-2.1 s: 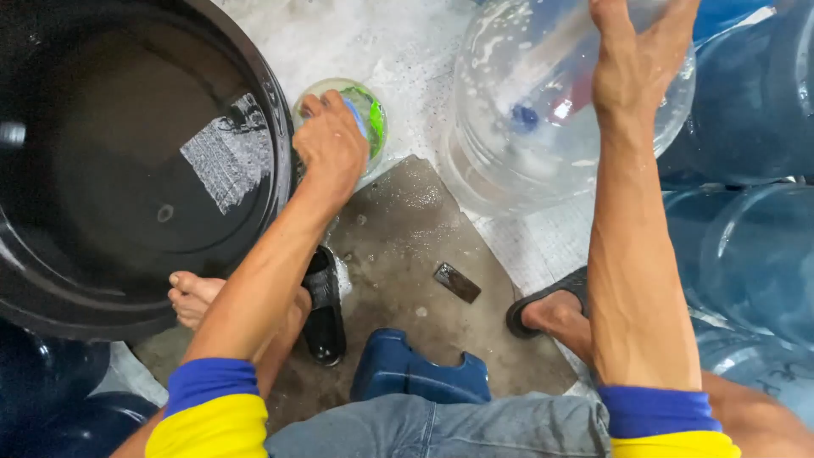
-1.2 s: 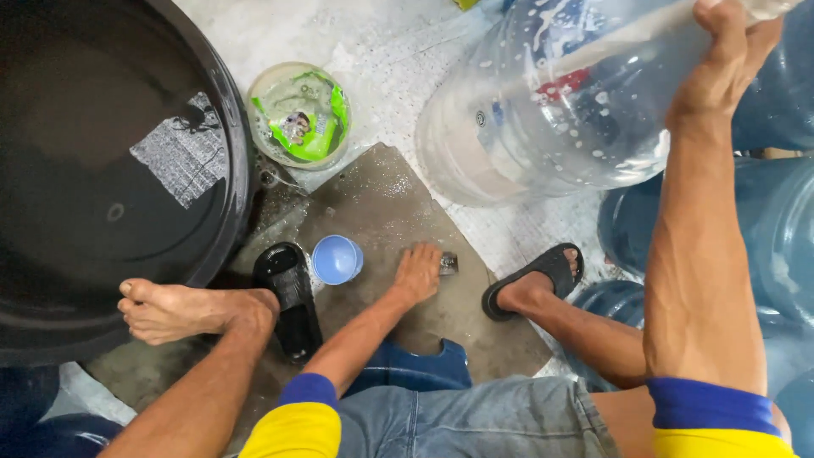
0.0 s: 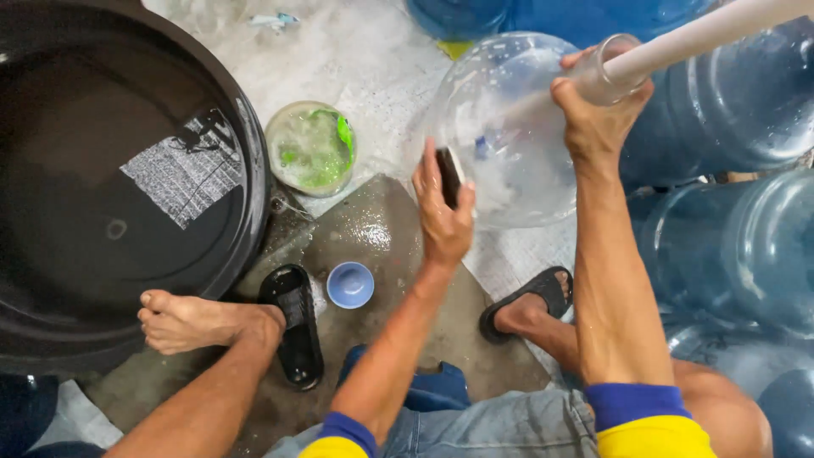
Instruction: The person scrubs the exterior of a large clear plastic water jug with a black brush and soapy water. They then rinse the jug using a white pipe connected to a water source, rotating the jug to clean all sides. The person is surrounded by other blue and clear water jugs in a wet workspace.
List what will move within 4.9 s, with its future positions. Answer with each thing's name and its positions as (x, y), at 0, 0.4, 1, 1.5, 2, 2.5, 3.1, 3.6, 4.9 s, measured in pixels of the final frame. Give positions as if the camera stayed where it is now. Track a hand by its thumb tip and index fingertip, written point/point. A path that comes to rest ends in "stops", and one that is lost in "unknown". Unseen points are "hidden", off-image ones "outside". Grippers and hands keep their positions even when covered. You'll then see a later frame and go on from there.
large clear plastic water jug: (521, 127) (516, 177) (541, 173) (529, 191) (529, 182) (503, 159) (441, 198) (478, 197) (497, 192)
black scrub brush: (449, 177) (456, 142) (542, 172) (517, 102) (523, 133) (531, 214) (386, 146) (457, 253) (507, 270)
long white pipe: (693, 41) (715, 109) (730, 160) (720, 192) (738, 181) (725, 125) (557, 78) (586, 89) (565, 77)
left hand: (458, 184)/(428, 145) (475, 159)/(447, 108) (556, 172)/(543, 126) (529, 124)/(517, 84) (545, 151)/(529, 89) (547, 223)/(558, 172) (426, 169)/(394, 118) (440, 244)/(418, 179) (553, 174)/(530, 144)
right hand: (562, 78)/(603, 55) (624, 124)/(661, 98) (695, 146)/(714, 138) (691, 175)/(713, 172) (685, 164)/(704, 162) (649, 124)/(681, 116) (452, 139)/(470, 116) (435, 295)/(437, 222) (458, 289)/(525, 248)

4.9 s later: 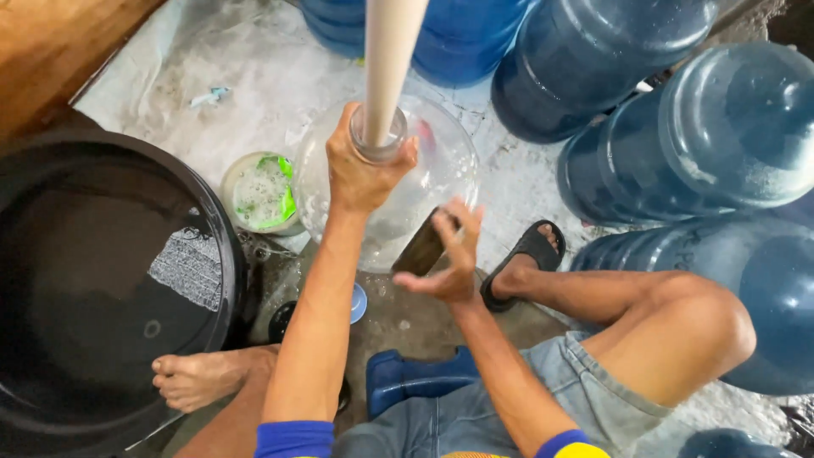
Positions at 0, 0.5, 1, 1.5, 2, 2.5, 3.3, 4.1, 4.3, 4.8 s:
large clear plastic water jug: (388, 178) (387, 185) (364, 185) (353, 177) (350, 174) (366, 178) (376, 186) (377, 185) (374, 178) (379, 162)
black scrub brush: (426, 243) (426, 254) (419, 179) (425, 146) (422, 201) (439, 156) (435, 108) (440, 246) (460, 217) (477, 181)
long white pipe: (389, 61) (380, 57) (317, 8) (347, 18) (345, 30) (285, 18) (298, 46) (293, 65) (305, 64) (351, 39)
left hand: (418, 146)/(390, 128) (406, 141)/(367, 129) (391, 151)/(383, 130) (389, 148)/(355, 135) (385, 136)/(337, 113) (397, 157)/(390, 127) (401, 158)/(367, 129) (397, 151)/(369, 146) (398, 148)/(376, 142) (396, 109)/(362, 99)
right hand: (398, 275)/(441, 217) (399, 279)/(447, 221) (409, 193)/(433, 120) (416, 179)/(430, 113) (401, 243)/(432, 168) (423, 199)/(434, 121) (416, 127)/(429, 84) (426, 264)/(483, 202) (433, 251)/(485, 203) (433, 209)/(489, 161)

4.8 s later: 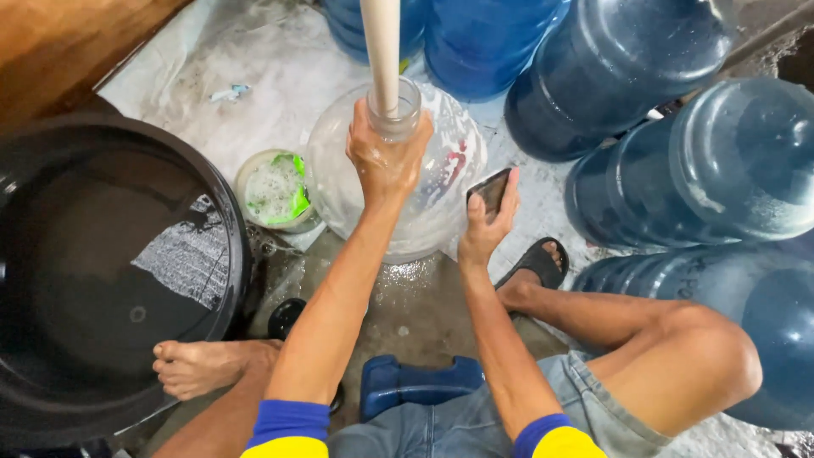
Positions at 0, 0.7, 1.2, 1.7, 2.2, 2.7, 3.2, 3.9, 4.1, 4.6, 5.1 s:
large clear plastic water jug: (397, 168) (369, 176) (359, 173) (401, 177) (407, 175) (368, 165) (359, 186) (408, 181) (444, 196) (460, 195) (460, 184)
black scrub brush: (490, 193) (419, 183) (379, 212) (419, 161) (428, 174) (436, 199) (398, 81) (415, 174) (387, 208) (441, 95) (395, 159)
long white pipe: (383, 48) (415, 15) (406, 7) (603, 47) (630, 57) outside (555, 77) (647, 108) (675, 178) (658, 172) (642, 150)
left hand: (418, 118)/(386, 106) (423, 207)/(416, 168) (392, 234)/(385, 199) (432, 172)/(426, 141) (446, 189)/(439, 159) (437, 216)/(437, 187) (407, 110)/(388, 73) (429, 198)/(413, 158) (396, 219)/(372, 187) (434, 120)/(439, 87) (403, 169)/(385, 142)
right hand: (445, 217)/(502, 175) (441, 188)/(447, 152) (345, 126)/(365, 77) (480, 105)/(500, 81) (493, 116)/(514, 93) (381, 106)/(396, 76) (410, 143)/(432, 113) (521, 143)/(541, 115) (589, 176)/(595, 145) (611, 160)/(622, 151) (607, 140)/(618, 134)

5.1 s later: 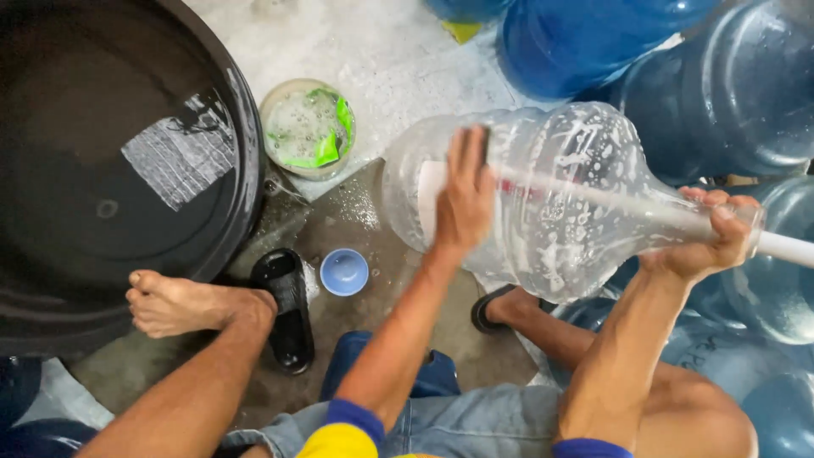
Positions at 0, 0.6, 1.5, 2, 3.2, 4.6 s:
large clear plastic water jug: (534, 201) (525, 230) (523, 236) (520, 244) (503, 227) (504, 217)
black scrub brush: (476, 150) (408, 160) (422, 193) (419, 186) (479, 158) (479, 242)
long white pipe: (750, 239) (735, 280) (722, 269) (715, 283) (709, 289) (708, 303)
left hand: (483, 166)/(470, 127) (415, 172)/(393, 143) (447, 197)/(420, 160) (435, 186)/(403, 156) (500, 176)/(484, 137) (498, 262)/(474, 215)
right hand: (722, 216)/(731, 213) (703, 277)/(719, 251) (687, 242)/(712, 251) (680, 257)/(706, 257) (671, 266)/(681, 271) (683, 274)/(677, 282)

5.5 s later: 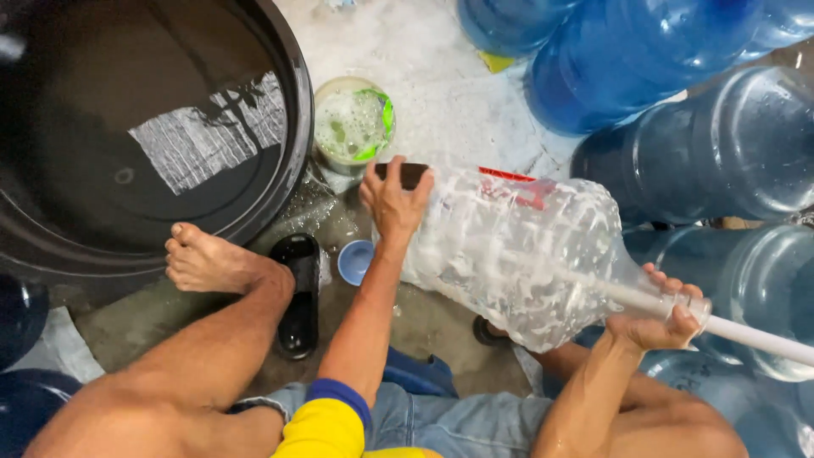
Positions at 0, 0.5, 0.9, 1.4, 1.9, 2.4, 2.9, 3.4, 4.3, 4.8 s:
large clear plastic water jug: (521, 254) (521, 256) (530, 251) (527, 259) (540, 245) (526, 251) (528, 268) (525, 232) (536, 246) (542, 237)
black scrub brush: (403, 176) (415, 182) (442, 203) (436, 198) (519, 231) (511, 200) (438, 190) (414, 191) (351, 101) (412, 145)
long white pipe: (719, 327) (722, 329) (727, 311) (731, 313) (731, 320) (728, 318) (734, 327) (721, 297) (745, 288) (739, 251)
left hand: (446, 178)/(421, 161) (446, 183)/(426, 165) (471, 211)/(454, 190) (455, 200)/(437, 177) (548, 249)/(531, 201) (517, 205)/(502, 180) (467, 190)/(452, 175) (444, 188)/(428, 174) (362, 91)/(337, 103) (417, 174)/(420, 122)
right hand: (678, 305)/(687, 296) (680, 304)/(690, 302) (689, 296)/(699, 278) (692, 283)/(697, 287) (705, 285)/(710, 294) (692, 297)/(705, 291) (703, 287)/(712, 292) (676, 288)/(697, 265) (708, 270)/(720, 262) (723, 240)/(727, 232)

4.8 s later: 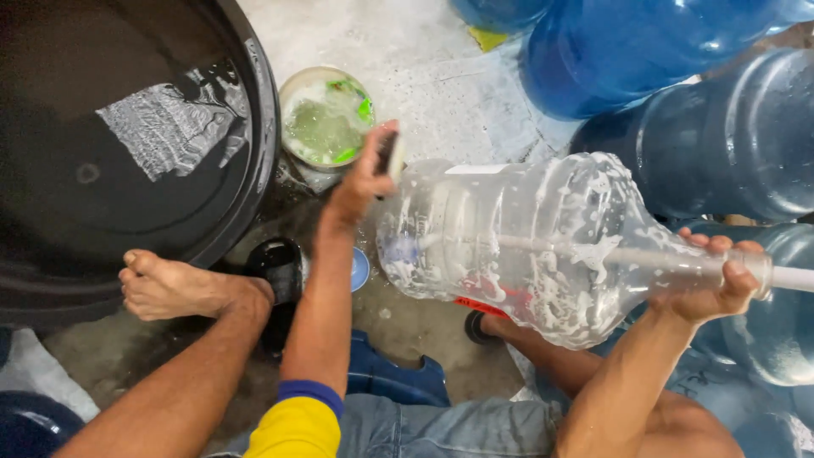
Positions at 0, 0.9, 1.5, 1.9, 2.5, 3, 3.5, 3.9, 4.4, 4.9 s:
large clear plastic water jug: (534, 248) (525, 240) (531, 231) (529, 237) (520, 241) (527, 253) (538, 259) (535, 269) (521, 273) (522, 272)
black scrub brush: (388, 155) (513, 129) (509, 252) (461, 232) (423, 166) (395, 226) (404, 216) (420, 198) (516, 206) (493, 245)
long white pipe: (750, 274) (764, 273) (765, 240) (754, 241) (748, 250) (763, 255) (762, 329) (759, 347) (753, 323) (761, 311)
left hand: (395, 189)/(396, 127) (513, 164)/(519, 125) (521, 253)/(521, 198) (470, 233)/(468, 182) (434, 191)/(429, 156) (404, 237)/(396, 195) (417, 232)/(402, 189) (440, 203)/(435, 172) (509, 211)/(520, 174) (504, 252)/(504, 195)
right hand: (733, 261)/(738, 250) (722, 257)/(723, 247) (728, 233)/(727, 232) (728, 239)/(723, 234) (725, 253)/(721, 243) (697, 237)/(730, 248) (737, 299)/(740, 301) (733, 312)/(736, 307) (720, 315)/(725, 297) (714, 277)/(722, 264)

